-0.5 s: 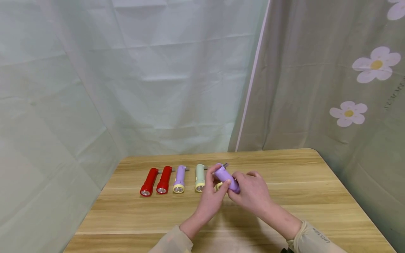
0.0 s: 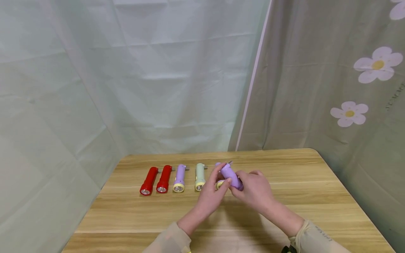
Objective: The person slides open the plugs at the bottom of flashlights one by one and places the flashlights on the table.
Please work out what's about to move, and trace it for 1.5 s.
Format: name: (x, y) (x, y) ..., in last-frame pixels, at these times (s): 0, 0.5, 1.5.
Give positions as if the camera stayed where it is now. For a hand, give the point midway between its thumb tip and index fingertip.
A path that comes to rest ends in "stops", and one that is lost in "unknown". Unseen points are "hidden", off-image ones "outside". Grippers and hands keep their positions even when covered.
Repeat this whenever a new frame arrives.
purple flashlight: (233, 178) (241, 168) (244, 166)
left hand: (222, 171) (220, 174) (221, 200)
right hand: (227, 184) (234, 175) (237, 171)

